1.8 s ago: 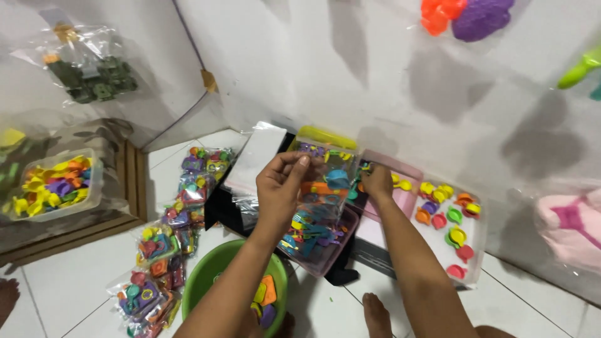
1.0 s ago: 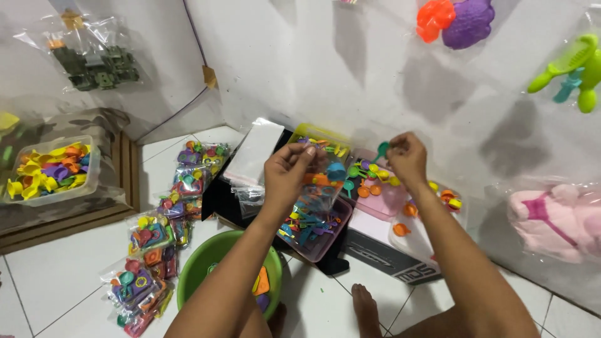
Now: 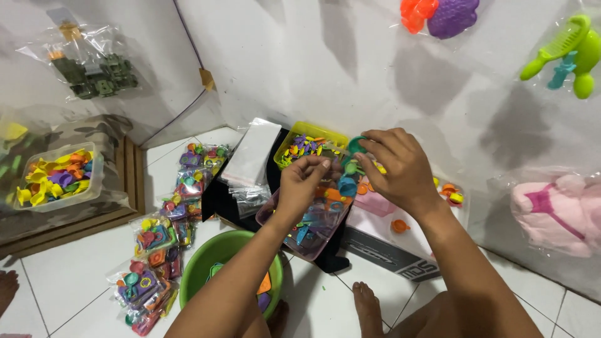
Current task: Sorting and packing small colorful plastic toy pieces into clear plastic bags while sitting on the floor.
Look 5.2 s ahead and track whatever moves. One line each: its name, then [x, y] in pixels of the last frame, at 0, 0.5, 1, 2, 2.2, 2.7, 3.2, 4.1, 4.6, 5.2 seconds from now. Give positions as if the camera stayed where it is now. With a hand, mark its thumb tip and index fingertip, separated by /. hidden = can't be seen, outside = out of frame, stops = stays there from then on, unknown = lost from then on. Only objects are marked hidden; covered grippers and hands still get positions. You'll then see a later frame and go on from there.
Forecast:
clear plastic bag with orange toy stove and blue pot: [338, 177] [338, 178] [337, 177] [345, 176] [345, 175] [347, 175] [341, 175] [334, 168] [325, 164] [327, 160]
dark green toy frying pan: [357, 146] [342, 165] [341, 172] [350, 164] [349, 163] [347, 170] [338, 179] [325, 172] [314, 171] [318, 168]
left hand: [329, 165]/[332, 160] [329, 164]/[331, 162] [327, 161]/[329, 159] [341, 191]/[342, 178] [342, 191]/[343, 178] [342, 192]/[346, 179] [334, 167]/[346, 162] [318, 158]/[321, 151] [309, 155]/[313, 151] [311, 164]/[313, 150]
right hand: [357, 154]/[358, 144] [348, 166]/[346, 162] [349, 171]/[345, 167] [356, 162]/[359, 149] [356, 162]/[360, 151] [358, 164]/[362, 154] [356, 163]/[359, 154] [352, 158]/[353, 157] [343, 155]/[345, 155] [340, 149]/[339, 148]

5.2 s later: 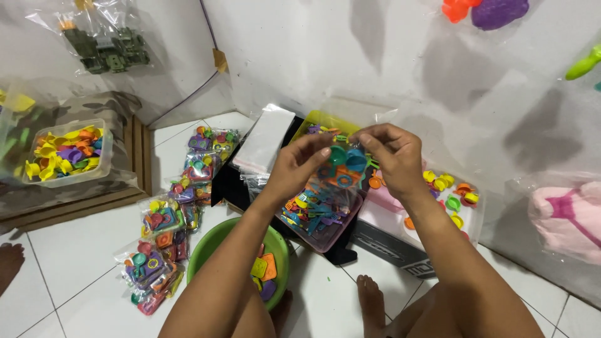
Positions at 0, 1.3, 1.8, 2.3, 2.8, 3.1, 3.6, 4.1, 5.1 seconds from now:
clear plastic bag with orange toy stove and blue pot: [346, 148] [342, 147] [339, 144] [308, 135] [282, 119] [284, 121] [325, 146] [350, 170] [360, 170]
dark green toy frying pan: [336, 156] [334, 160] [330, 159] [293, 153] [268, 152] [272, 156] [305, 170] [318, 177] [342, 192]
pair of pink toy sausages: hidden hidden hidden hidden [315, 159] [334, 148] [385, 128] [398, 129] [371, 144]
left hand: [330, 151]/[332, 137] [333, 142]/[336, 142] [328, 139]/[329, 133] [291, 127]/[292, 123] [261, 120]/[268, 116] [264, 121]/[271, 119] [310, 142]/[314, 139] [343, 164]/[347, 162] [351, 165]/[356, 162]
right hand: [361, 138]/[360, 136] [353, 148]/[356, 138] [363, 138]/[359, 131] [337, 160]/[336, 156] [321, 158]/[317, 156] [339, 151]/[331, 144] [390, 128]/[394, 114] [403, 127]/[401, 119] [387, 148]/[380, 142]

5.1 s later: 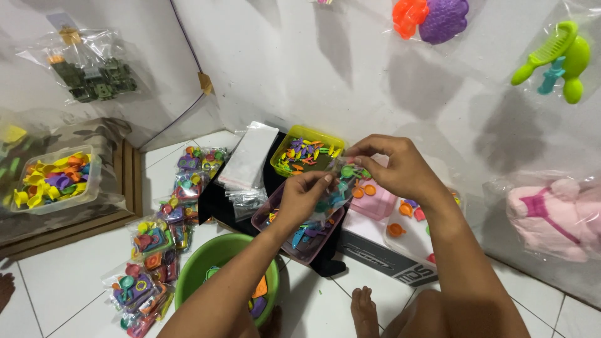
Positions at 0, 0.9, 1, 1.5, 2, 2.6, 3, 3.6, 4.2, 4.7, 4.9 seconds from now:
clear plastic bag with orange toy stove and blue pot: [338, 183] [325, 173] [324, 171] [322, 171] [321, 171] [324, 170] [323, 170] [321, 165] [337, 152] [346, 148] [349, 148]
dark green toy frying pan: [322, 205] [323, 203] [325, 202] [321, 201] [321, 201] [324, 202] [324, 202] [323, 204] [327, 184] stops
pair of pink toy sausages: [344, 158] [339, 172] [337, 170] [331, 171] [326, 173] [328, 175] [324, 174] [324, 172] [335, 155] stops
left hand: [331, 178]/[336, 175] [311, 162]/[318, 158] [309, 160]/[316, 157] [305, 157]/[314, 155] [305, 157]/[314, 154] [309, 159]/[318, 156] [303, 157]/[313, 154] [302, 155]/[310, 152] [335, 199]/[328, 171] [337, 197]/[330, 174] [335, 196]/[329, 177]
right hand: [359, 161]/[351, 155] [347, 184]/[348, 176] [346, 181]/[347, 174] [341, 171]/[337, 158] [335, 172]/[337, 166] [333, 170]/[337, 160] [335, 169]/[335, 161] [332, 182]/[335, 165] [340, 166]/[345, 152] [345, 159]/[346, 151] [342, 165]/[346, 152]

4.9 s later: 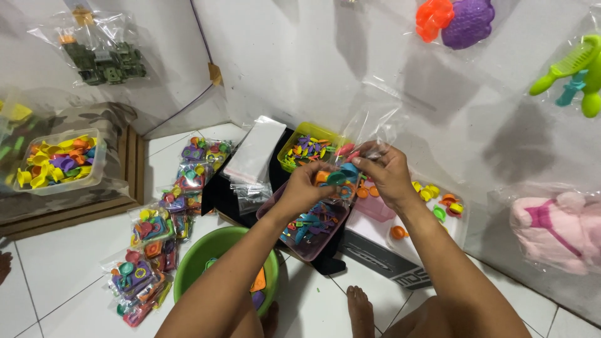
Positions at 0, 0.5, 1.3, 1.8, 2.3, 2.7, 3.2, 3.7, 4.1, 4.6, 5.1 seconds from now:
clear plastic bag with orange toy stove and blue pot: [359, 146] [361, 150] [358, 146] [358, 149] [360, 149] [361, 149] [353, 144] [316, 127] [262, 107] stops
dark green toy frying pan: [337, 177] [342, 179] [339, 179] [338, 178] [340, 182] [341, 181] [332, 177] [294, 165] [257, 149] stops
pair of pink toy sausages: [348, 152] [352, 151] [344, 155] [341, 158] [339, 167] [339, 167] [333, 162] [295, 151] [254, 135] stops
left hand: [341, 193]/[337, 173] [343, 193]/[341, 170] [343, 192]/[342, 168] [342, 192]/[337, 161] [343, 197]/[342, 167] [343, 197]/[342, 171] [336, 194]/[338, 172] [302, 183]/[300, 153] [271, 163]/[255, 124] [265, 164]/[245, 122] [266, 162]/[244, 121]
right hand: [352, 162]/[356, 149] [347, 168]/[357, 144] [350, 159]/[357, 147] [349, 161]/[354, 149] [354, 158]/[356, 151] [348, 162]/[352, 157] [371, 144]/[355, 136] [335, 122]/[330, 113] [316, 155]/[312, 151] [297, 166]/[298, 161] [298, 162]/[299, 160]

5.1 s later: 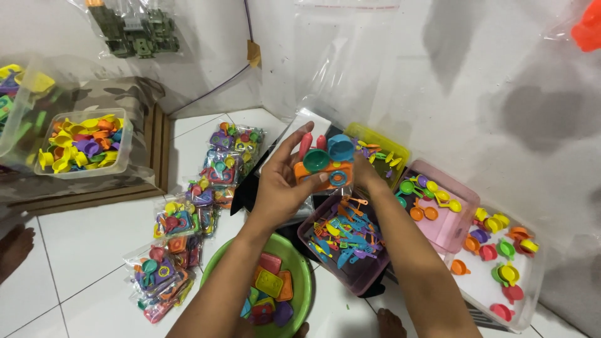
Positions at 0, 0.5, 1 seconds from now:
right hand: [343, 162]/[342, 158] [358, 164]/[356, 170] [358, 169]/[357, 164]

